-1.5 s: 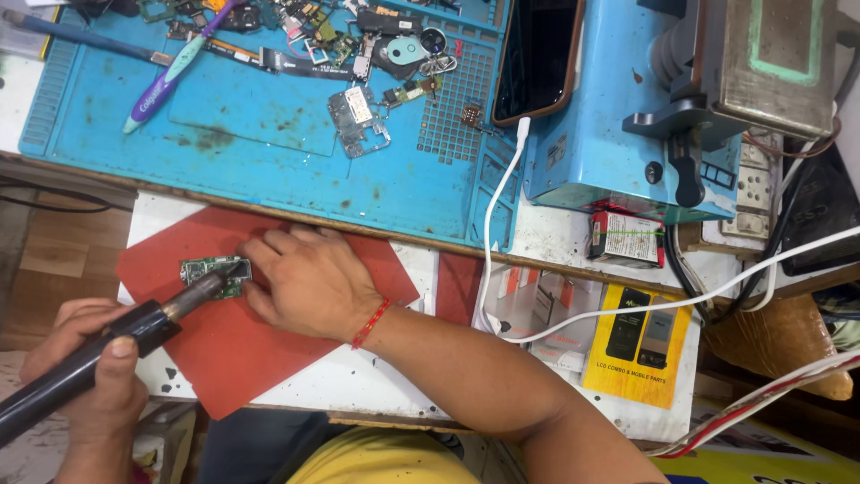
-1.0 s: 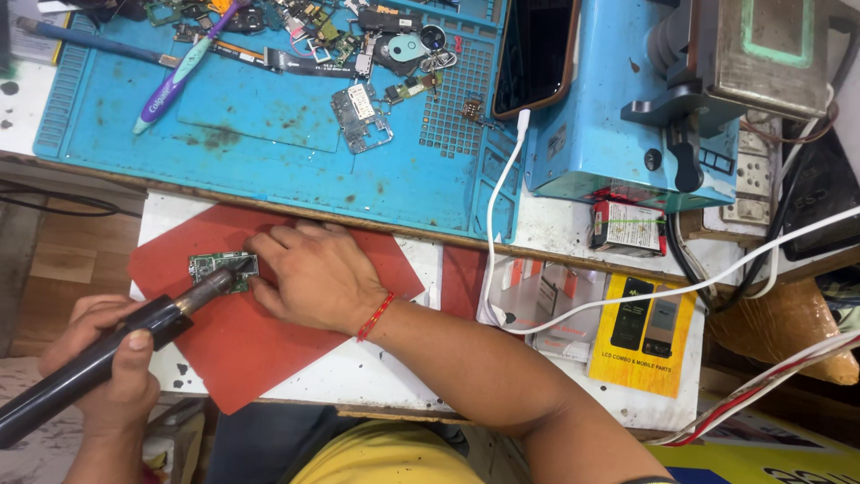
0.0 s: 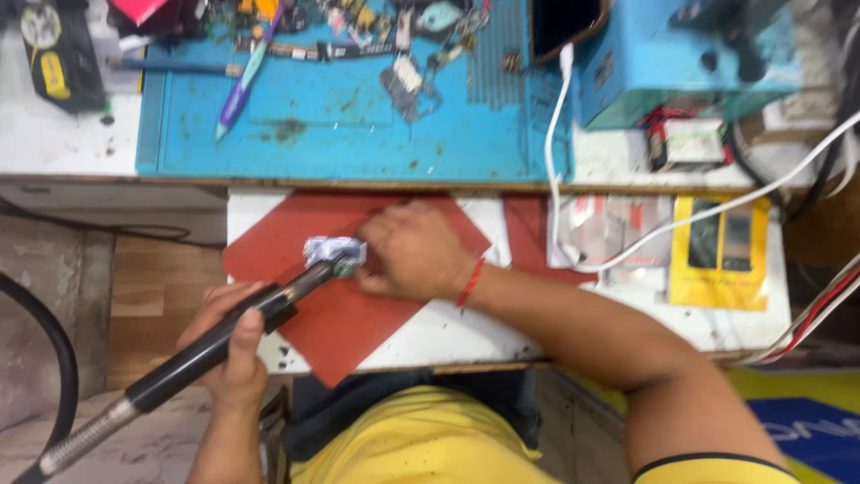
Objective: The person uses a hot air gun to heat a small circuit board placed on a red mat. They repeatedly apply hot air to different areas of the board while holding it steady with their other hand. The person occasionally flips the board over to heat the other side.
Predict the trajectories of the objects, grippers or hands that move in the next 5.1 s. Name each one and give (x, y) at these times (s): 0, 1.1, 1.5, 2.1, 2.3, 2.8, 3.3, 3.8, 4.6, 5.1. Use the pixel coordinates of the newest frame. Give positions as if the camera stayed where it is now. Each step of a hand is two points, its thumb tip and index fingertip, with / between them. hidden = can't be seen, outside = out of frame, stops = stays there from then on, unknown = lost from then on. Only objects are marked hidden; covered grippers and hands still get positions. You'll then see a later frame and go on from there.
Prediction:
black hot air gun: (208, 352) (243, 294) (251, 297) (244, 286) (255, 293) (252, 260) (241, 256) (261, 270) (270, 265) (269, 267)
small green circuit board: (335, 254) (401, 249) (402, 251) (403, 248) (401, 248) (400, 251) (400, 260) (404, 260) (404, 252) (401, 253)
left hand: (258, 313)/(260, 286) (307, 269)/(311, 245) (319, 280)/(326, 252) (292, 249)/(296, 228) (319, 270)/(322, 248) (312, 235)/(319, 215) (309, 235)/(317, 220) (327, 258)/(336, 237) (332, 251)/(337, 228) (335, 256)/(340, 236)
right hand: (357, 272)/(366, 241) (433, 254)/(420, 228) (437, 259)/(419, 228) (437, 252)/(422, 226) (433, 252)/(419, 226) (435, 255)/(420, 228) (437, 264)/(419, 236) (437, 264)/(419, 233) (438, 257)/(420, 228) (436, 257)/(416, 228)

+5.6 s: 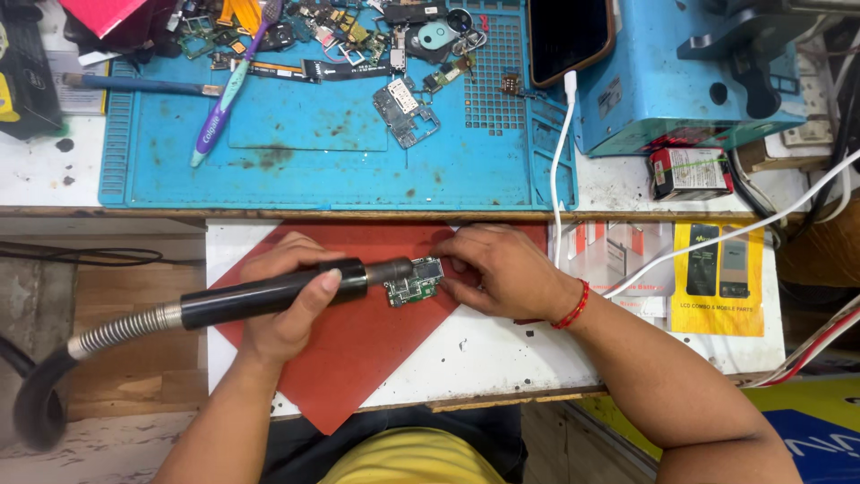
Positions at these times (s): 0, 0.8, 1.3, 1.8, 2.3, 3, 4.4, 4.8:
black hot air gun: (266, 296) (285, 303) (284, 304) (284, 296) (273, 299) (274, 290) (261, 306) (263, 308)
small green circuit board: (414, 281) (410, 272) (405, 271) (404, 267) (401, 265) (404, 272) (400, 283) (398, 279)
left hand: (337, 275)/(342, 261) (356, 307)/(361, 278) (354, 312)/(360, 281) (352, 285)/(348, 259) (349, 299)/(354, 273) (339, 271)/(333, 246) (334, 287)/(334, 263) (335, 299)/(339, 277)

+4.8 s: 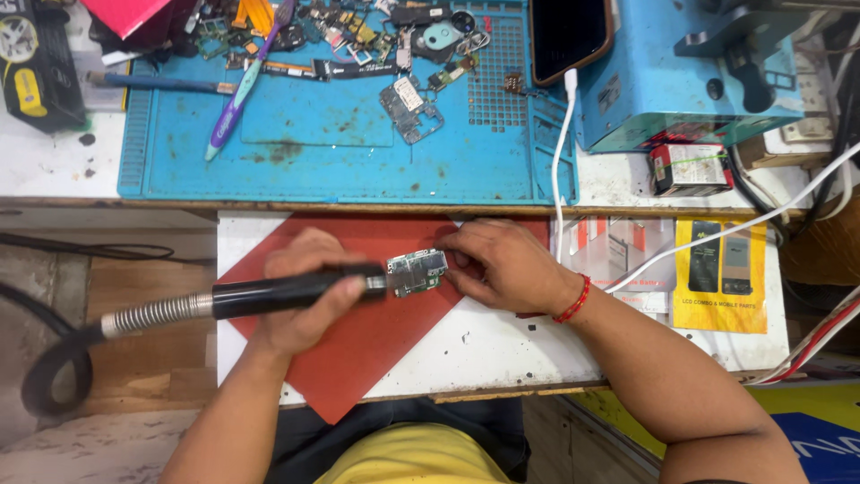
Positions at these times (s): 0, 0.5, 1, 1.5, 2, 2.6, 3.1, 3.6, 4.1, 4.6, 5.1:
black hot air gun: (290, 292) (293, 283) (292, 282) (279, 336) (289, 325) (293, 331) (283, 333) (292, 332) (304, 341) (301, 336) (298, 334)
left hand: (359, 286)/(362, 266) (364, 286)/(368, 264) (361, 276)/(361, 255) (347, 308)/(338, 276) (360, 312)/(355, 287) (356, 305)/(349, 286) (346, 300)/(338, 284) (361, 310)/(351, 284) (374, 326)/(364, 292) (369, 318)/(360, 285) (362, 310)/(353, 281)
right hand: (451, 279)/(436, 245) (454, 270)/(440, 244) (454, 271)/(439, 243) (456, 271)/(443, 246) (451, 276)/(438, 252) (448, 291)/(439, 268) (451, 279)/(442, 256) (450, 273)/(441, 249) stops

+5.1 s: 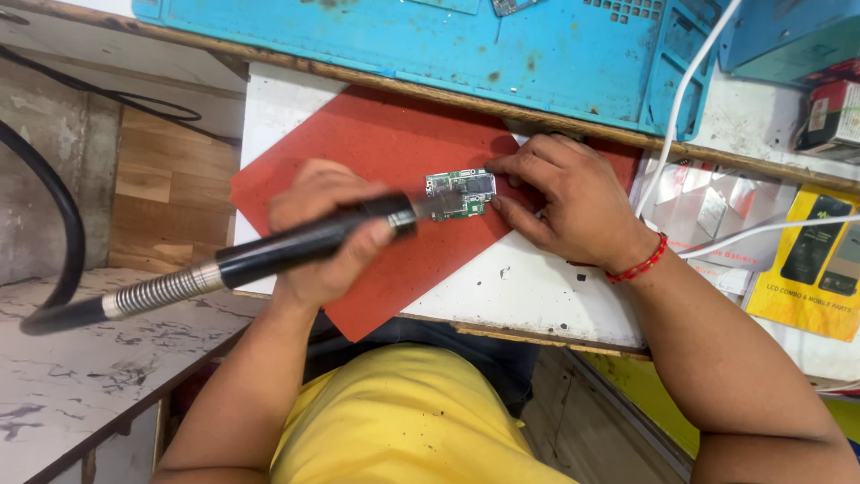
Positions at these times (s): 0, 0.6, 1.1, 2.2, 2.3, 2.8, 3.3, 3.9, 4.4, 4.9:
black hot air gun: (309, 242) (288, 239) (305, 247) (324, 228) (318, 231) (318, 233) (297, 241) (288, 245) (285, 245) (277, 250)
small green circuit board: (460, 192) (456, 194) (457, 195) (455, 201) (464, 203) (470, 208) (461, 213) (452, 201) (452, 204) (456, 208)
left hand: (390, 229)/(382, 191) (370, 226)/(367, 189) (393, 241)/(384, 200) (348, 223)/(354, 195) (355, 232)/(357, 196) (355, 227)/(358, 196) (353, 230)/(356, 198) (357, 239)/(365, 204) (355, 221)/(360, 193) (349, 217)/(355, 187)
right hand: (500, 201)/(491, 166) (499, 202)/(491, 169) (496, 203)/(489, 167) (509, 220)/(501, 178) (508, 221)/(512, 177) outside (516, 241)/(520, 193) (501, 226)/(507, 182) (499, 218)/(495, 174) (501, 223)/(496, 178)

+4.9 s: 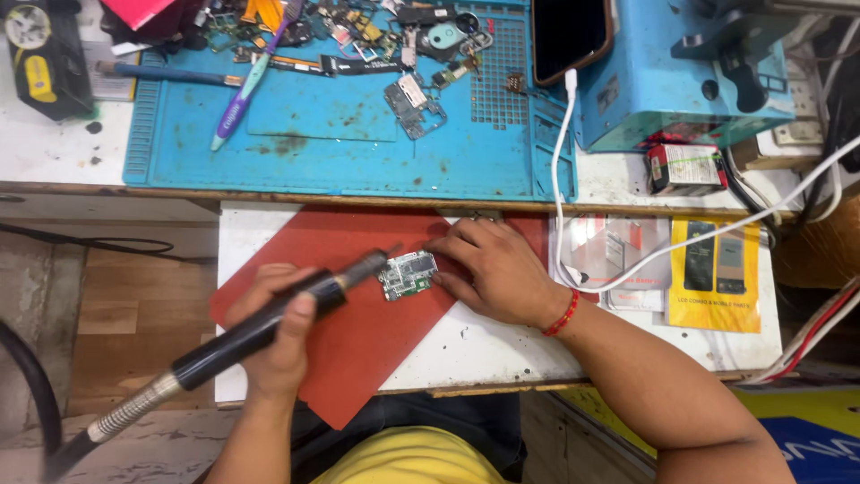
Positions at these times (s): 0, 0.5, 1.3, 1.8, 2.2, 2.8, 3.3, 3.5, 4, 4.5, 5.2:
black hot air gun: (253, 335) (259, 336) (278, 321) (272, 313) (298, 327) (280, 313) (283, 316) (285, 328) (282, 321) (261, 319) (278, 323)
small green circuit board: (407, 274) (403, 274) (414, 263) (414, 262) (418, 255) (415, 259) stops
left hand: (308, 297)/(312, 273) (318, 305)/(319, 281) (335, 283)/(326, 265) (328, 280)/(322, 258) (363, 303)/(353, 277) (339, 279)/(327, 255) (345, 286)/(325, 256) (357, 304)/(341, 273) (352, 301)/(341, 271) (309, 285)/(306, 259) (347, 298)/(332, 267)
right hand: (439, 280)/(427, 245) (437, 282)/(424, 246) (442, 266)/(433, 235) (442, 265)/(432, 235) (443, 265)/(443, 239) (442, 262)/(433, 233) (441, 265)/(431, 236) (438, 264)/(427, 233) (631, 204)/(701, 196) (549, 217)/(555, 203) (444, 254)/(435, 232)

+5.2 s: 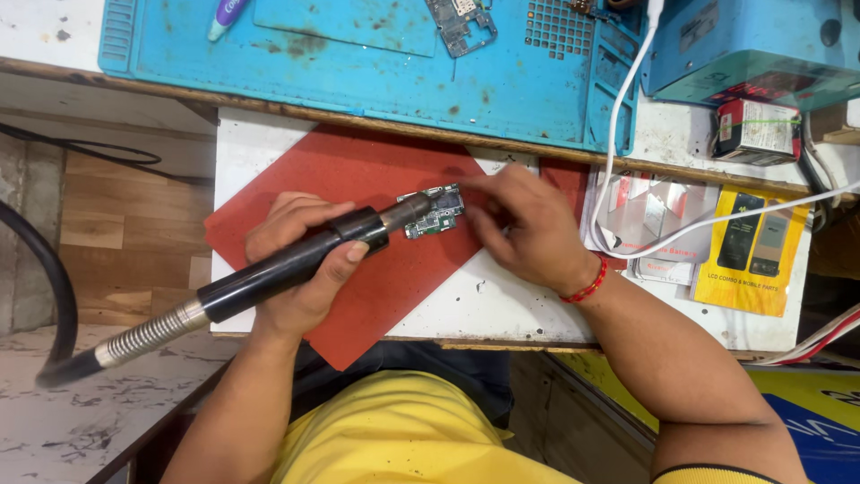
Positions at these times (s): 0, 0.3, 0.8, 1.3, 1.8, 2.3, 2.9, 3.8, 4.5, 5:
black hot air gun: (285, 268) (290, 268) (300, 270) (302, 276) (305, 270) (305, 269) (298, 266) (271, 261) (278, 259) (286, 260)
left hand: (366, 247)/(350, 210) (368, 247)/(356, 217) (380, 258)/(364, 220) (385, 268)/(366, 227) (387, 258)/(366, 218) (386, 255)/(367, 218) (376, 243)/(357, 212) (339, 228)/(325, 196) (349, 220)/(334, 197) (356, 231)/(337, 198)
right hand: (474, 210)/(468, 184) (492, 200)/(487, 176) (466, 219)/(461, 186) (464, 218)/(459, 185) (465, 213)/(459, 184) (466, 217)/(461, 185) (467, 218)/(457, 181) stops

